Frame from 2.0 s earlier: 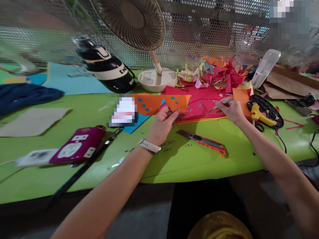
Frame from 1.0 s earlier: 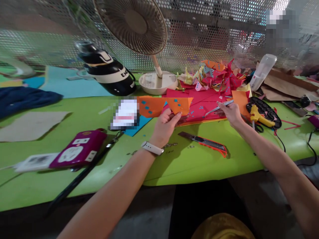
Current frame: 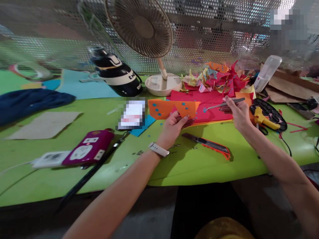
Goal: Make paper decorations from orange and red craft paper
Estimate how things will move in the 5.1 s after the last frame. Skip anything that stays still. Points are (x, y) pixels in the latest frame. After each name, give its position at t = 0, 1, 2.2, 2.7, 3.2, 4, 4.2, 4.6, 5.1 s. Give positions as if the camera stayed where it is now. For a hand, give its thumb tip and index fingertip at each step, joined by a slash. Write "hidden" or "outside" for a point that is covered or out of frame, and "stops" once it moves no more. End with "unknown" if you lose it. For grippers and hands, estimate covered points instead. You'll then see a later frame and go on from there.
metal tweezers: (225, 104) (213, 116) (210, 121) (209, 121) (210, 119) (210, 120) stops
right hand: (225, 95)/(223, 103) (208, 110)/(210, 116) (204, 121)/(205, 123) stops

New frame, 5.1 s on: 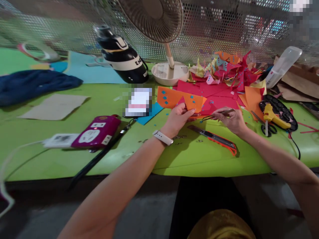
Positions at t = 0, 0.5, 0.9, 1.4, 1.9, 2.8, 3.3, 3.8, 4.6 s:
orange paper cutout with blue dots: (181, 98) (181, 98) (182, 98) (182, 99) (185, 102) (189, 104) stops
metal tweezers: (217, 116) (217, 115) (218, 114) (218, 114) (226, 108) stops
left hand: (197, 110)/(197, 107) (195, 110)/(195, 107) (196, 111)/(196, 108) (196, 110)/(196, 107) (202, 114)/(200, 111) (206, 115)/(204, 112) (205, 113)/(202, 113) (207, 115)/(203, 114) (207, 116)/(203, 114)
right hand: (213, 115)/(212, 117) (212, 115)/(212, 116) (212, 115)/(212, 117) (213, 114)/(213, 116) (221, 107)/(220, 108) stops

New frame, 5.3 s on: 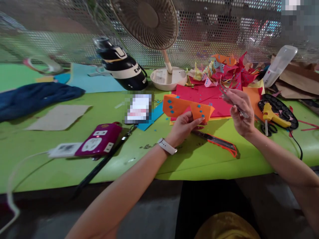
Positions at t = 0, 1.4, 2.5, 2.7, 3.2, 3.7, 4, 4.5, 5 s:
metal tweezers: (233, 101) (224, 114) (225, 115) (225, 115) (225, 116) (224, 114) (223, 114) (222, 118) (227, 114)
left hand: (205, 119)/(203, 117) (202, 116)/(200, 113) (202, 117)/(201, 114) (203, 117)/(201, 114) (203, 116)/(200, 115) (207, 124)/(207, 117) (208, 123)/(207, 116) (209, 126)/(208, 121) unknown
right hand: (229, 110)/(222, 95) (221, 114)/(217, 108) (220, 115)/(216, 114) (220, 115)/(216, 113) (220, 117)/(214, 114) (214, 113)/(208, 111) (213, 114)/(208, 112) (212, 116)/(206, 115) (214, 113)/(209, 108)

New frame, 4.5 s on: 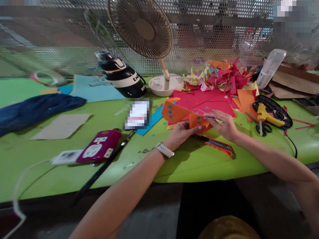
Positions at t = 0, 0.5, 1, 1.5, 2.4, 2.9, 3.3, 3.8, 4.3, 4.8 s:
orange paper cutout with blue dots: (187, 115) (185, 117) (200, 93) (209, 86) (218, 64) stops
metal tweezers: (213, 119) (218, 115) (227, 98) (230, 95) (237, 105) (251, 118) stops
right hand: (206, 118)/(201, 118) (208, 116)/(204, 111) (218, 105)/(216, 103) (224, 98)/(220, 98) (234, 112)/(228, 107) (237, 132)/(237, 124) (216, 130)/(221, 127) (206, 130)/(211, 135) (215, 119)/(214, 110) (215, 118)/(213, 112)

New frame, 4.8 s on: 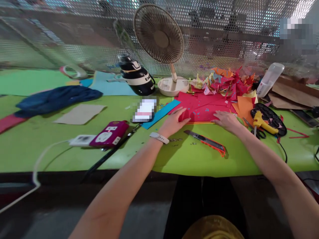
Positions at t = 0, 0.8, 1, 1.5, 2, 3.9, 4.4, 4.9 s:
red paper sheet with cut corner: hidden hidden hidden hidden hidden (234, 117) (217, 115) (211, 101)
red paper sheet: hidden hidden hidden hidden hidden (234, 114) (224, 114) (216, 126)
left hand: (190, 119)/(188, 109) (189, 120)/(186, 110) (184, 117)/(186, 113) (183, 112)/(181, 117) (179, 118)/(184, 117) (196, 127)/(197, 108) (196, 114)/(194, 116) unknown
right hand: (213, 121)/(213, 115) (216, 115)/(215, 115) (217, 111)/(214, 111) (212, 120)/(210, 115) (217, 117)/(214, 117) (254, 86)/(253, 87) unknown

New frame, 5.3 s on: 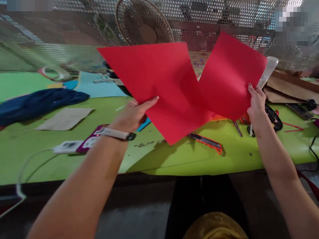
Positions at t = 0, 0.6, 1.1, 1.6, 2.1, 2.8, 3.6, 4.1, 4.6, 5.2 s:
orange and black utility knife: (206, 141) (206, 141) (206, 141) (206, 141) (208, 138) (225, 101) (218, 100) (218, 100) (218, 100) hidden
red paper sheet with cut corner: (159, 86) (76, 63) (51, 79) (107, 89) (152, 102) (177, 115) (189, 134) (195, 119) (198, 117) (194, 111)
red paper sheet: (230, 78) (230, 66) (179, 69) (194, 88) stops
left hand: (161, 98)/(159, 95) (93, 77)/(77, 71) (93, 93)/(86, 90) (125, 96)/(120, 93) (153, 102)/(150, 99) (167, 115)/(165, 111) (180, 135)/(178, 129) (179, 110)/(178, 107) (183, 107)/(183, 104) (177, 106)/(178, 102)
right hand: (250, 84)/(248, 87) (237, 77)/(233, 70) (194, 95)/(184, 92) unknown

